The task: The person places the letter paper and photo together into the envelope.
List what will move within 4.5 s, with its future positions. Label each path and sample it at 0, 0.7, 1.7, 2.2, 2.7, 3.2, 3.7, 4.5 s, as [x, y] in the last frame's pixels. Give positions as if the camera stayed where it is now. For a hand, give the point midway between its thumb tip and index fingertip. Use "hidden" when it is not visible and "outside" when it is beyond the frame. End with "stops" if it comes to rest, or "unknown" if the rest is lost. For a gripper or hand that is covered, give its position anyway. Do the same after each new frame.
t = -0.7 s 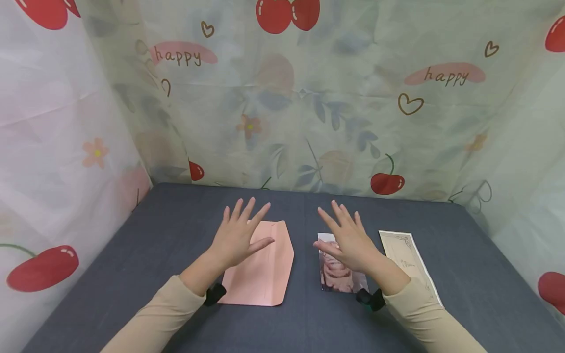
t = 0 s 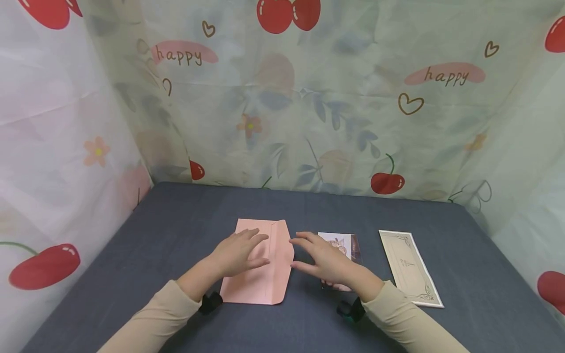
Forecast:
left hand: [269, 246] [271, 259] [273, 262] [274, 262] [272, 259] stops
right hand: [290, 250] [281, 262] [281, 271] [281, 271] [281, 271] [281, 271] [282, 271] [295, 256]

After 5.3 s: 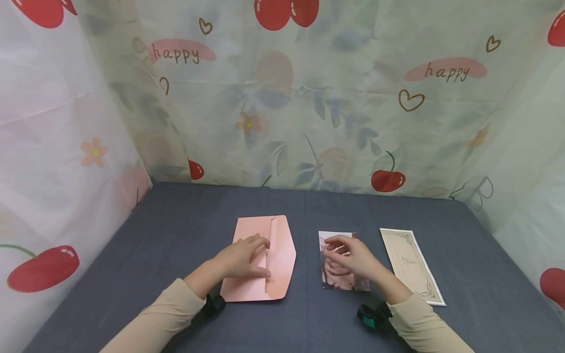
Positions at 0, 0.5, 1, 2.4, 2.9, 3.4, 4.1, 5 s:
cat photo: [343, 260] [343, 260] [343, 260] [342, 260] [344, 257] [343, 252] [338, 247] [326, 245]
right hand: [325, 246] [343, 244] [357, 247] [357, 256] [359, 251] [358, 244] [353, 239] [341, 236]

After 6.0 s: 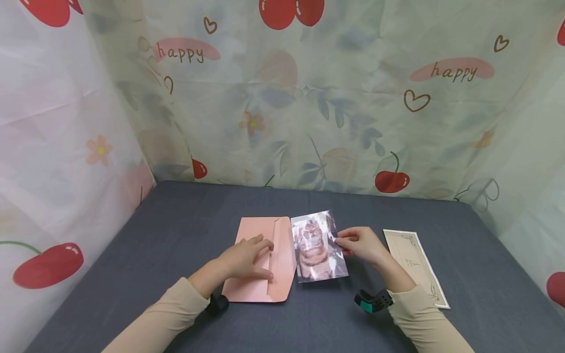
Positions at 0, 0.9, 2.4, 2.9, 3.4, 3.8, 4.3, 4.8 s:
cat photo: [318, 247] [309, 249] [299, 250] [296, 252] [290, 252] [286, 252] [280, 252] [277, 251]
right hand: [334, 238] [326, 239] [317, 240] [313, 241] [308, 241] [305, 241] [300, 243] [295, 241]

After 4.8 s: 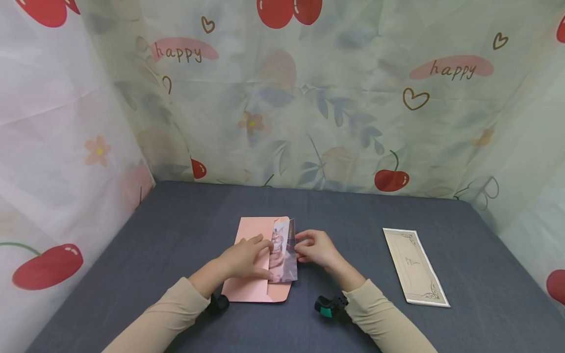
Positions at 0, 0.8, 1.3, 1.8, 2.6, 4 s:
right hand: [295, 241] [288, 242] [285, 243] [281, 243] [278, 244] [274, 245]

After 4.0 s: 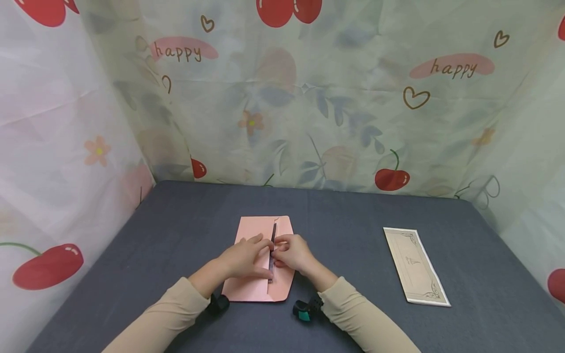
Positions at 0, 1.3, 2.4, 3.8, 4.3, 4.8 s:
right hand: [274, 245] [290, 243] [343, 245] [411, 237] [422, 247] [421, 254]

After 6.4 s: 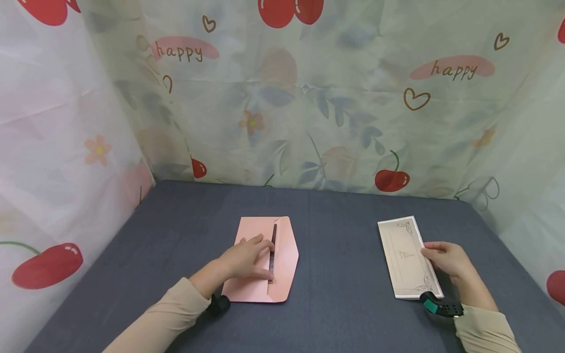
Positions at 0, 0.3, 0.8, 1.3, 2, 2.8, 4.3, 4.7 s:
folded cream letter paper: [409, 257] [406, 252] [401, 249] [392, 246] [374, 246] [359, 249] [338, 245] [333, 246]
right hand: [418, 245] [415, 239] [410, 234] [401, 232] [384, 230] [368, 233] [349, 229] [344, 229]

